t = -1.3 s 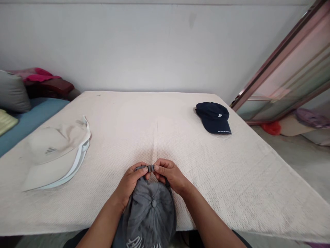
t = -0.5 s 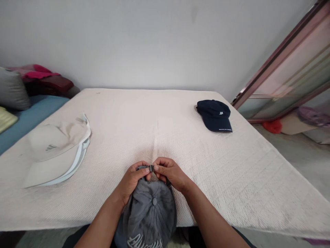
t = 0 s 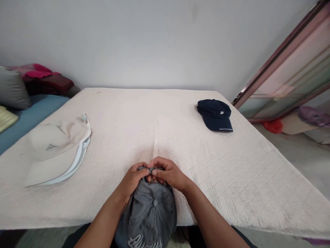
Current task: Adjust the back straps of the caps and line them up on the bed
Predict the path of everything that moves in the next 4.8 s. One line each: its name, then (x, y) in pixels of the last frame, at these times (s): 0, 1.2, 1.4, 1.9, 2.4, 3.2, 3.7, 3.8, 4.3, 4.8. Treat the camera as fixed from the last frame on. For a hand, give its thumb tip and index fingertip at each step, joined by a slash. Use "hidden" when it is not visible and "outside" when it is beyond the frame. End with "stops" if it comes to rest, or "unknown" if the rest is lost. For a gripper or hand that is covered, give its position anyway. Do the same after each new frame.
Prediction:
left hand: (152, 170)/(151, 171) (153, 171)/(151, 173) (152, 172)/(151, 172) (156, 175)/(153, 175) (157, 176)/(155, 177) (154, 176)/(153, 177) (152, 177)/(153, 177) (153, 176)/(153, 176) (155, 174)/(153, 171) (157, 176)/(155, 176)
right hand: (153, 171)/(150, 168) (162, 167)/(161, 162) (158, 170)/(158, 165) (156, 173)/(157, 170) (158, 176)/(156, 172) (158, 177)/(153, 171) (159, 176)/(153, 171) (159, 175)/(153, 170) (159, 172)/(157, 169) (161, 166)/(161, 162)

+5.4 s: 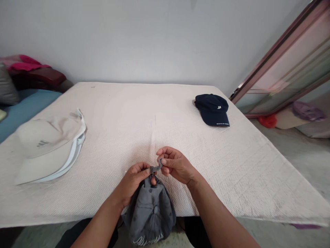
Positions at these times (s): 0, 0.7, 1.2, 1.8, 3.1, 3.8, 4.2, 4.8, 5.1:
left hand: (153, 169)/(152, 173) (156, 172)/(154, 175) (156, 175)/(154, 176) (154, 174)/(153, 175) (153, 178)/(152, 178) (154, 177)/(152, 178) (151, 174)/(148, 176) unknown
right hand: (161, 161)/(158, 154) (158, 173)/(154, 169) (159, 175)/(153, 172) (159, 174)/(152, 170) (156, 181)/(155, 174) (158, 179)/(157, 174) (156, 175)/(153, 171) (156, 174)/(153, 171) (154, 178)/(152, 171)

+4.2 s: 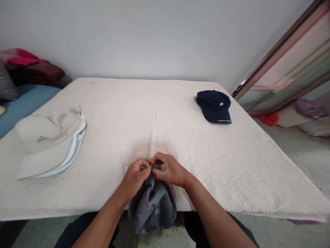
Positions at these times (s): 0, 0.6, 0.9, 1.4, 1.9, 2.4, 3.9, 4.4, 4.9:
gray baseball cap with white lettering: (153, 203) (153, 203) (154, 202) (158, 204) (135, 164) (131, 161) (186, 107) stops
right hand: (156, 171)/(153, 167) (156, 170)/(153, 167) (154, 174)/(152, 167) (165, 155)/(164, 151) (162, 149)/(159, 153) (164, 165)/(158, 159) (196, 119)/(200, 117) (193, 129)/(194, 126) (191, 130)/(192, 128)

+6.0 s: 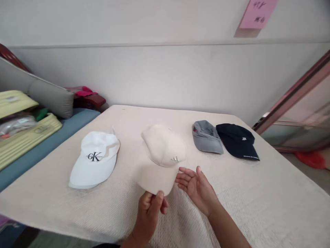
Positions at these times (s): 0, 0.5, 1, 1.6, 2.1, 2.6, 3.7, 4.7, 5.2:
beige baseball cap: (161, 157) (185, 189) (173, 217) (178, 229) (180, 231) (180, 233) (180, 239) (181, 240) (181, 242)
left hand: (159, 190)/(162, 204) (156, 189)/(172, 192) unknown
right hand: (195, 167)/(181, 171) (207, 176)/(199, 172) (196, 206)/(184, 198) (201, 174)/(197, 174) (190, 188)/(192, 199) (190, 192)/(192, 200) (188, 194)/(192, 202) (186, 193)/(192, 201) (186, 196)/(190, 206)

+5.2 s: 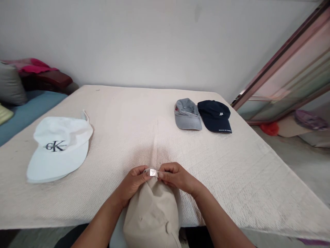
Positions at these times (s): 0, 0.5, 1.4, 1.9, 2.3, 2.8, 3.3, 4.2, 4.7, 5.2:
beige baseball cap: (152, 213) (152, 214) (151, 214) (151, 214) (151, 215) (151, 216) (152, 217) (152, 217) (153, 218) (154, 221)
left hand: (153, 173)/(153, 176) (154, 174)/(155, 177) (152, 172)/(151, 175) (152, 172)/(151, 176) (153, 174)/(152, 176) (152, 177)/(154, 177) (152, 175)/(151, 179) (154, 180)/(154, 177) (158, 182)/(157, 182) (159, 186)/(160, 188)
right hand: (158, 173)/(162, 181) (157, 174)/(162, 181) (158, 173)/(162, 177) (160, 171)/(162, 174) (157, 172)/(159, 175) (161, 175)/(160, 172) (159, 175)/(163, 176) (160, 176)/(163, 179) (159, 176)/(166, 179) (158, 180)/(163, 182)

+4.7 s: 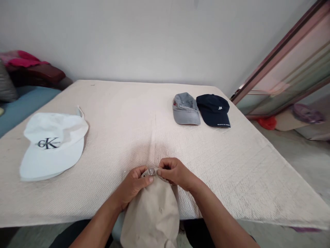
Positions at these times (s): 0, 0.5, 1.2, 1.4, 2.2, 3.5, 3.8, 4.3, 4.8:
beige baseball cap: (151, 213) (151, 215) (151, 218) (151, 217) (152, 217) (154, 222) stops
left hand: (155, 178)/(155, 178) (157, 181)/(157, 183) (159, 184)/(162, 184) (157, 182)/(160, 184) (154, 183)/(156, 174) (156, 181)/(157, 184) (154, 179)/(154, 186) (156, 182)/(160, 181) (156, 180)/(159, 181)
right hand: (157, 171)/(163, 174) (156, 175)/(161, 178) (155, 177)/(156, 173) (155, 176)/(157, 173) (158, 173)/(162, 174) (161, 180)/(161, 175) (160, 180)/(159, 176) (157, 184)/(156, 179) (160, 181)/(158, 176)

